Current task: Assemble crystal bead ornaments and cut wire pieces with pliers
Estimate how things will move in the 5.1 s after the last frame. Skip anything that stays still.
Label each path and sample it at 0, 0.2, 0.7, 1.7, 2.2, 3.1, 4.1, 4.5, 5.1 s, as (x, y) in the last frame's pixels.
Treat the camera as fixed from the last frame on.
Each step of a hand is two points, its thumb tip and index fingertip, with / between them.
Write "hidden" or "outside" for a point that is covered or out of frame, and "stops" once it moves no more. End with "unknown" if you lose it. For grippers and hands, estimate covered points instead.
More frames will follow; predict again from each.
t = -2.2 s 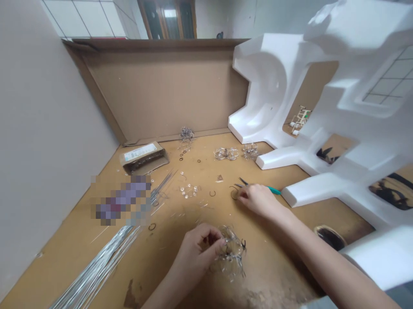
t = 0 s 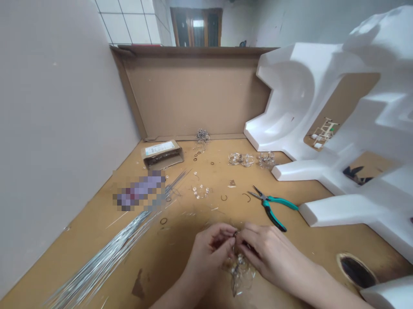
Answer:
silver wire and crystal bead ornament: (239, 270) (238, 264) (245, 272) (239, 278) (241, 268) (235, 259) (245, 230) (243, 236) (243, 231)
short curved dark wire piece: (236, 233) (236, 233) (242, 245) hidden hidden hidden hidden hidden hidden
left hand: (235, 240)/(237, 234) (232, 239)/(238, 235) (236, 246)/(239, 248) (238, 249)/(242, 252) (233, 244)/(241, 244) (235, 249)/(240, 239) (239, 213)/(242, 201) (241, 214)/(244, 216) (232, 211)/(233, 216)
right hand: (242, 243)/(242, 253) (246, 240)/(247, 249) (260, 252)/(258, 257) (238, 255)/(243, 258) (238, 244)/(243, 248) (238, 245)/(248, 243) (251, 213)/(250, 215) (250, 213)/(250, 217) (247, 227)/(250, 232)

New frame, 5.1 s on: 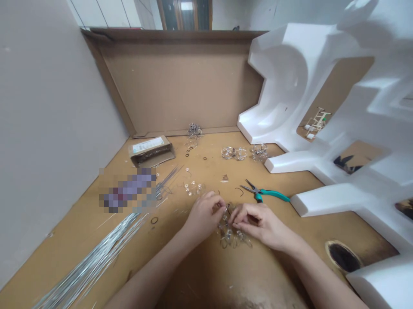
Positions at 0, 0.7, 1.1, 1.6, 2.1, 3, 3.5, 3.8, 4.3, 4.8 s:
silver wire and crystal bead ornament: (233, 227) (237, 234) (239, 231) (239, 230) (238, 229) (239, 241) (239, 237) (235, 230) (236, 231) (234, 228)
left hand: (223, 207)/(224, 212) (231, 210)/(232, 215) (233, 210)/(233, 214) (231, 210)/(232, 214) (232, 210)/(234, 214) (241, 222)/(242, 222) (235, 214)/(236, 218) (234, 211)/(236, 217) (233, 208)/(233, 212) (234, 212)/(236, 216)
right hand: (237, 224)/(240, 228) (234, 218)/(235, 225) (237, 207)/(237, 213) (237, 207)/(237, 210) (238, 208)/(237, 208) (242, 207)/(241, 209) (245, 204)/(241, 201) (237, 210)/(237, 210) (242, 217)/(237, 219) (238, 210)/(237, 216)

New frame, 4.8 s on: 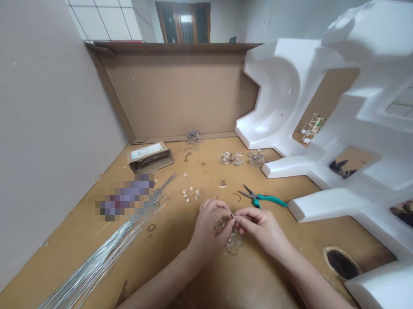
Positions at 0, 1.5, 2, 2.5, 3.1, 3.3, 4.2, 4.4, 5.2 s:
silver wire and crystal bead ornament: (230, 235) (232, 237) (233, 248) (234, 246) (233, 239) (232, 239) (228, 227) (223, 219) (229, 234)
right hand: (235, 217)/(234, 223) (235, 226)/(242, 223) (236, 224)/(243, 222) (239, 218)/(238, 221) (239, 218)/(237, 221) (239, 219)/(235, 221) (238, 210)/(239, 214) (240, 212)/(238, 213) (232, 219)/(231, 223)

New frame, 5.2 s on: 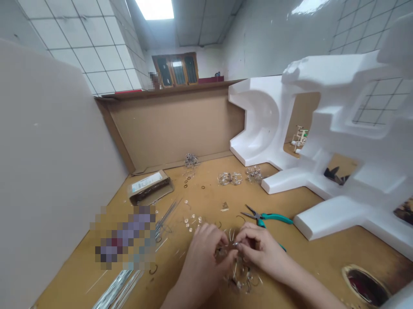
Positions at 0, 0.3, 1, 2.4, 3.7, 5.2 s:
silver wire and crystal bead ornament: (237, 266) (237, 266) (235, 277) (231, 261) (237, 262) (243, 287)
left hand: (230, 247)/(226, 250) (227, 248)/(229, 254) (237, 266)/(232, 271) (229, 245)/(227, 246) (227, 253)/(232, 256) (233, 252)/(240, 253)
right hand: (239, 247)/(238, 252) (239, 255)/(240, 255) (239, 263)/(236, 264) (242, 245)/(237, 248) (238, 252)/(238, 253) (239, 260)/(240, 260)

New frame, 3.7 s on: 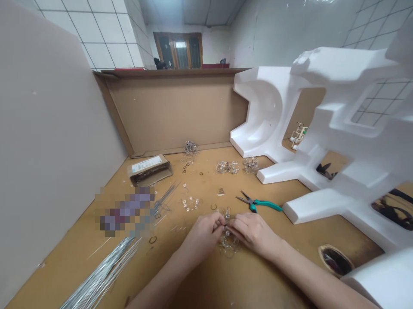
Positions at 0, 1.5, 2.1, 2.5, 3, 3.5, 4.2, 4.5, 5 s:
silver wire and crystal bead ornament: (228, 235) (233, 252) (231, 254) (233, 236) (231, 251) (233, 255) (235, 263) stops
left hand: (221, 227)/(224, 230) (227, 226)/(232, 227) (227, 232)/(230, 236) (227, 233)/(231, 238) (230, 228)/(234, 228) (233, 230)/(234, 232) (239, 232)/(235, 231) (241, 233)/(235, 233) (235, 230)/(233, 232)
right hand: (231, 227)/(230, 228) (232, 231)/(232, 232) (234, 231)/(234, 232) (236, 216)/(238, 218) (236, 223)/(237, 225) (234, 227)/(235, 227) (235, 225)/(236, 226) (235, 226)/(236, 228) (239, 226)/(240, 227)

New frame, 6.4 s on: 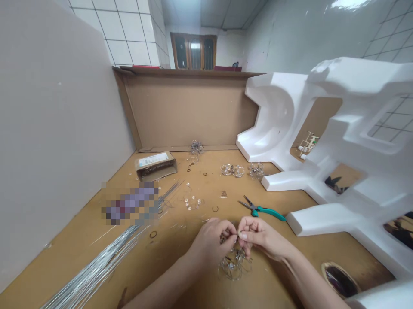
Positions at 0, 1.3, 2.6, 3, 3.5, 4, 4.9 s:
silver wire and crystal bead ornament: (234, 260) (242, 260) (230, 231) (235, 244) (238, 249) (237, 258) (237, 253)
left hand: (233, 237)/(236, 239) (238, 239)/(240, 224) (214, 212)/(216, 218) (225, 220)/(227, 228) (229, 225)/(232, 230) (236, 234)/(236, 233) (232, 234)/(235, 236)
right hand: (240, 235)/(241, 236) (241, 229)/(244, 230) (245, 233)/(251, 237) (234, 228)/(237, 220) (234, 233)/(234, 237) (238, 234)/(237, 235) (237, 233)/(243, 230)

